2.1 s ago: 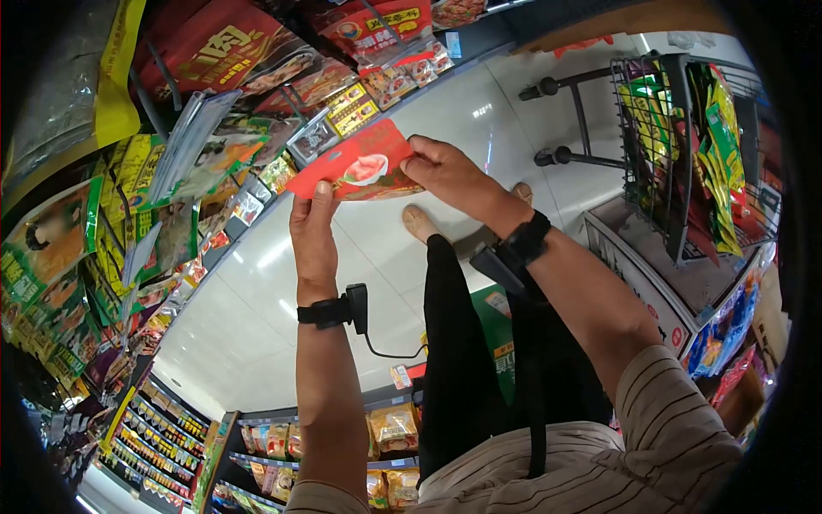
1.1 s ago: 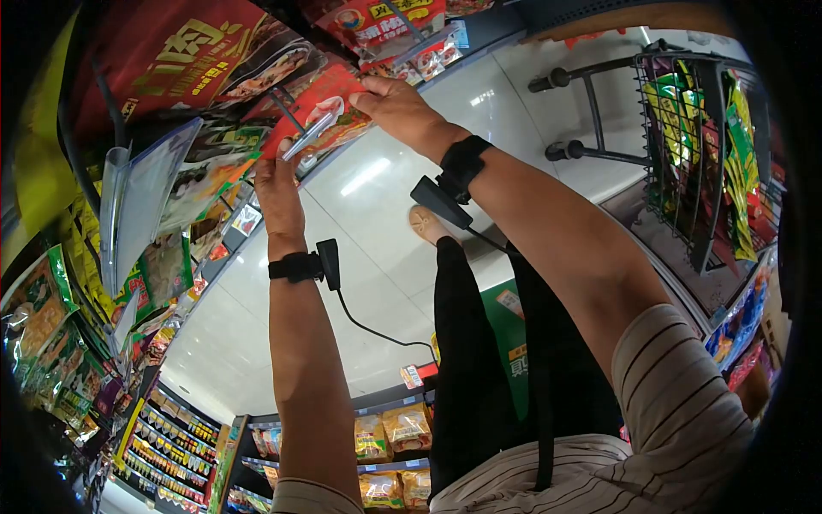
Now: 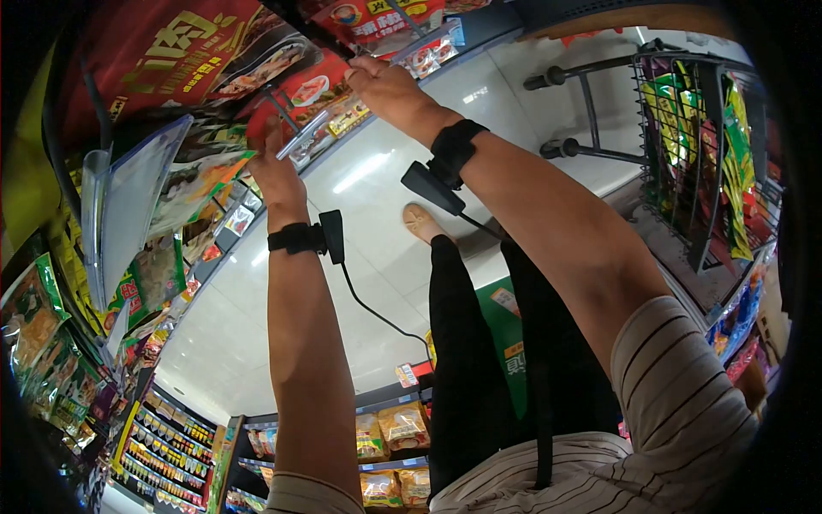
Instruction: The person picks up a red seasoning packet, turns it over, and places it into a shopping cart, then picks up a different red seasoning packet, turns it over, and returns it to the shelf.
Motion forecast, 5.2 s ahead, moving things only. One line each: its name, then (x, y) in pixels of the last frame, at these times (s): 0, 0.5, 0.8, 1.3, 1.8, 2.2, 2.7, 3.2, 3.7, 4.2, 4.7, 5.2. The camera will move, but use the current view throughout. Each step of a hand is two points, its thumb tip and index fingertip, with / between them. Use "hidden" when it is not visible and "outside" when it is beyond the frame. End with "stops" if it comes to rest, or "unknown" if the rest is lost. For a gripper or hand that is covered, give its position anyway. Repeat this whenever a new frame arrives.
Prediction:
left hand: (273, 122)/(278, 122) (419, 208)/(407, 210) (462, 255)/(443, 268) (599, 276)/(574, 299) (668, 322)/(636, 324) (663, 374)/(634, 368) (652, 403)/(625, 394) (643, 420)/(620, 405) (705, 387)/(676, 368) unknown
right hand: (349, 74)/(350, 72) (412, 256)/(406, 246) (454, 318)/(439, 303) (586, 367)/(583, 354) (747, 271)/(752, 257) (748, 235)/(748, 224) (718, 168)/(714, 146) (708, 152)/(704, 140) unknown

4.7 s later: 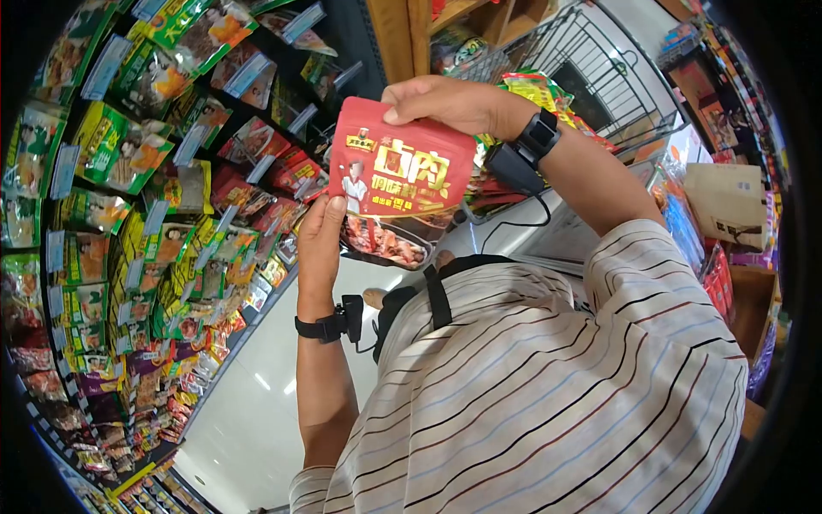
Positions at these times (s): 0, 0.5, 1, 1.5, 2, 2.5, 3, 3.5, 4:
dark red braised meat seasoning packet: (398, 182) (337, 195) (380, 217) (387, 217) (382, 216) (374, 208) (364, 200) (365, 198) (364, 193)
left hand: (338, 197)/(351, 199) (301, 225)/(314, 216) (357, 265)/(367, 264) (359, 273)/(366, 275) (359, 275)/(364, 275) (361, 275)/(366, 271) (352, 275)/(361, 272) (350, 279)/(363, 276) (348, 271)/(357, 274)
right hand: (388, 119)/(388, 125) (361, 162)/(346, 173) (395, 186)/(387, 200) (402, 183)/(390, 197) (402, 180)/(391, 194) (395, 179)/(379, 191) (391, 173)/(373, 181) (391, 168)/(374, 179) (392, 165)/(377, 175)

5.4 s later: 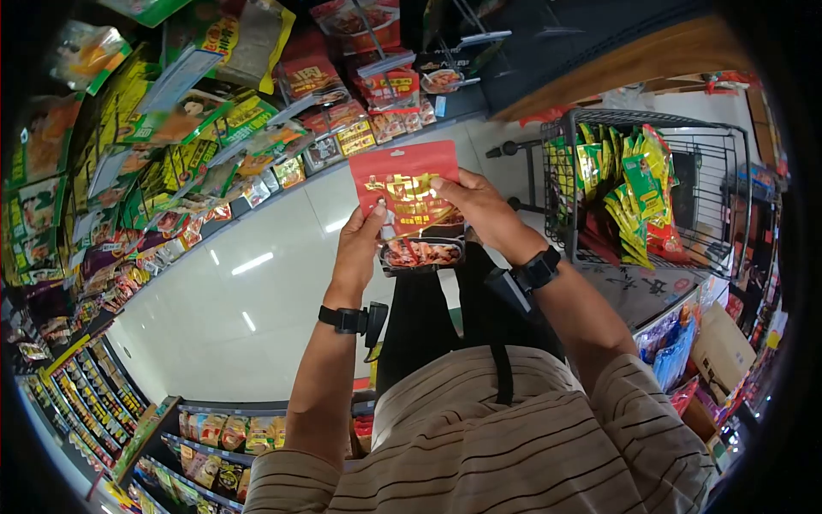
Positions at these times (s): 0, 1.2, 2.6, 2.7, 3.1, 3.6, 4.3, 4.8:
dark red braised meat seasoning packet: (411, 206) (343, 154) (344, 197) (343, 198) (336, 194) (327, 191) (324, 172) (328, 152)
left hand: (380, 206)/(386, 196) (312, 157)/(323, 157) (329, 211)/(352, 195) (323, 210)/(348, 195) (318, 205)/(345, 191) (315, 201)/(344, 184) (328, 190)/(350, 173) (290, 143)/(300, 138)
right hand: (436, 178)/(424, 177) (357, 124)/(352, 125) (420, 201)/(417, 202) (419, 201)/(416, 201) (408, 204)/(410, 197) (347, 227)/(350, 193) (327, 186)/(328, 171) (339, 128)/(334, 135)

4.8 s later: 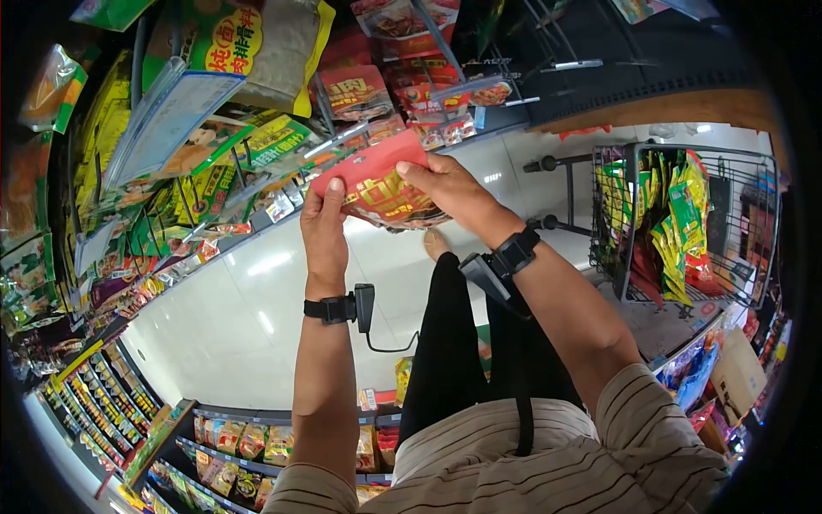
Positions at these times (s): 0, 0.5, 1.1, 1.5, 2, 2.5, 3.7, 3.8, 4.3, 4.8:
dark red braised meat seasoning packet: (379, 188) (362, 137) (353, 122) (352, 102) (343, 77) (339, 85) stops
bright red spicy pot seasoning packet: (704, 274) (704, 274) (704, 274) (704, 274) (704, 274) (704, 274) (704, 274) (708, 264) (699, 249) (698, 249)
left hand: (335, 180)/(346, 172) (310, 145)/(316, 137) (301, 136)/(306, 128) (311, 147)/(314, 133) (338, 164)/(341, 155) (395, 236)/(394, 232) (539, 305)/(518, 297) (542, 303)/(522, 297) (550, 319)/(530, 313) (554, 326)/(538, 320)
right hand: (399, 165)/(389, 168) (383, 121)/(380, 121) (371, 106)/(370, 111) (366, 87)/(364, 94) (351, 61)/(356, 62) (443, 202)/(442, 202) (716, 298)/(714, 297) (721, 294)/(719, 294) (707, 288)/(710, 283) (707, 279)/(706, 279)

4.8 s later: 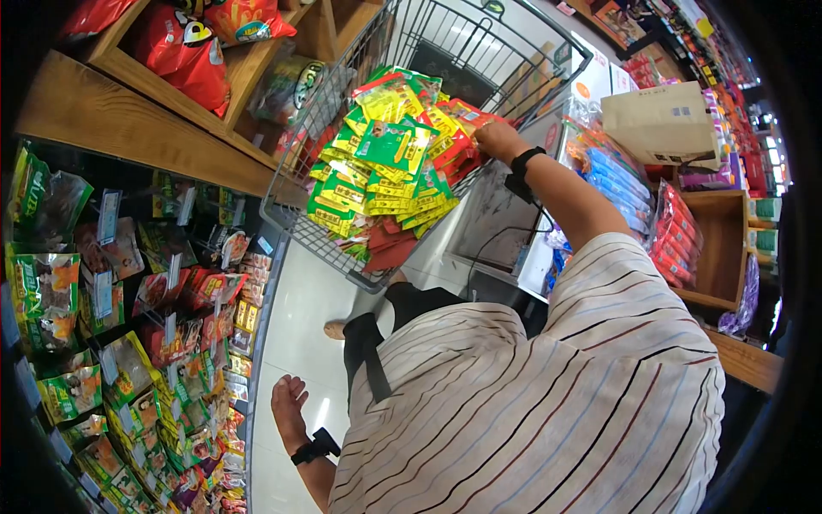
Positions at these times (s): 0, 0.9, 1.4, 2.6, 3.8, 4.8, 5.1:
bright red spicy pot seasoning packet: (471, 121) (491, 135) (349, 231) (249, 304) (285, 298) (297, 295) (301, 306)
left hand: (280, 381)/(290, 377) (276, 372)/(284, 365) (237, 325)/(276, 297) (224, 403)/(218, 376) (275, 400)/(275, 388) (294, 395)/(299, 389) (288, 396)/(295, 389)
right hand: (479, 144)/(482, 141) (522, 102)/(517, 102) (364, 285)/(347, 284) (215, 331)/(214, 318) (247, 314)/(246, 308) (266, 331)/(260, 318) (268, 337)/(264, 328)

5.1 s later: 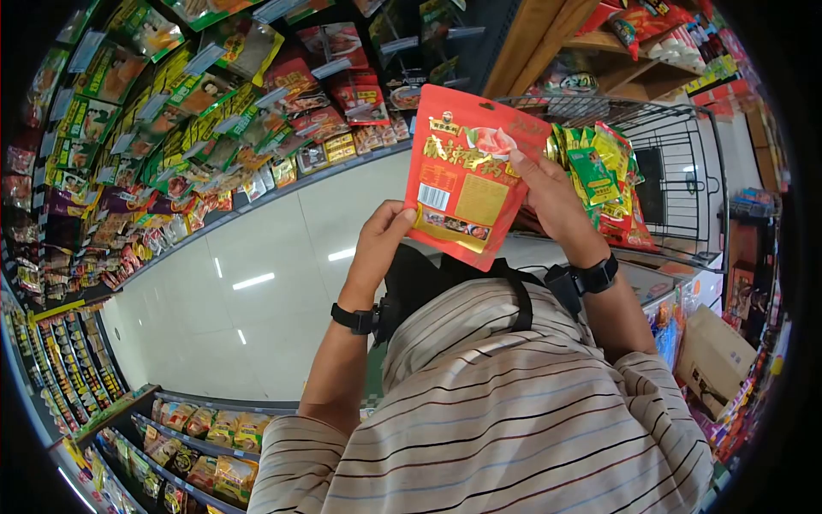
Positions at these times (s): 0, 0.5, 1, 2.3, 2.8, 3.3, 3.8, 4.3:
bright red spicy pot seasoning packet: (471, 176) (461, 170) (456, 171) (418, 163) (416, 172) (409, 180) (388, 172) (359, 158)
left hand: (410, 211)/(416, 215) (404, 197)/(409, 207) (399, 196)/(404, 207) (401, 183)/(407, 170) (387, 188)/(399, 176) (381, 198)/(391, 186) (367, 187)/(377, 180) (339, 168)/(350, 166)
right hand: (515, 152)/(497, 146) (513, 138)/(488, 139) (505, 134)/(480, 136) (453, 153)/(445, 150) (459, 158)/(453, 165) (451, 166)/(446, 172) (448, 162)/(440, 157) (394, 150)/(389, 150)

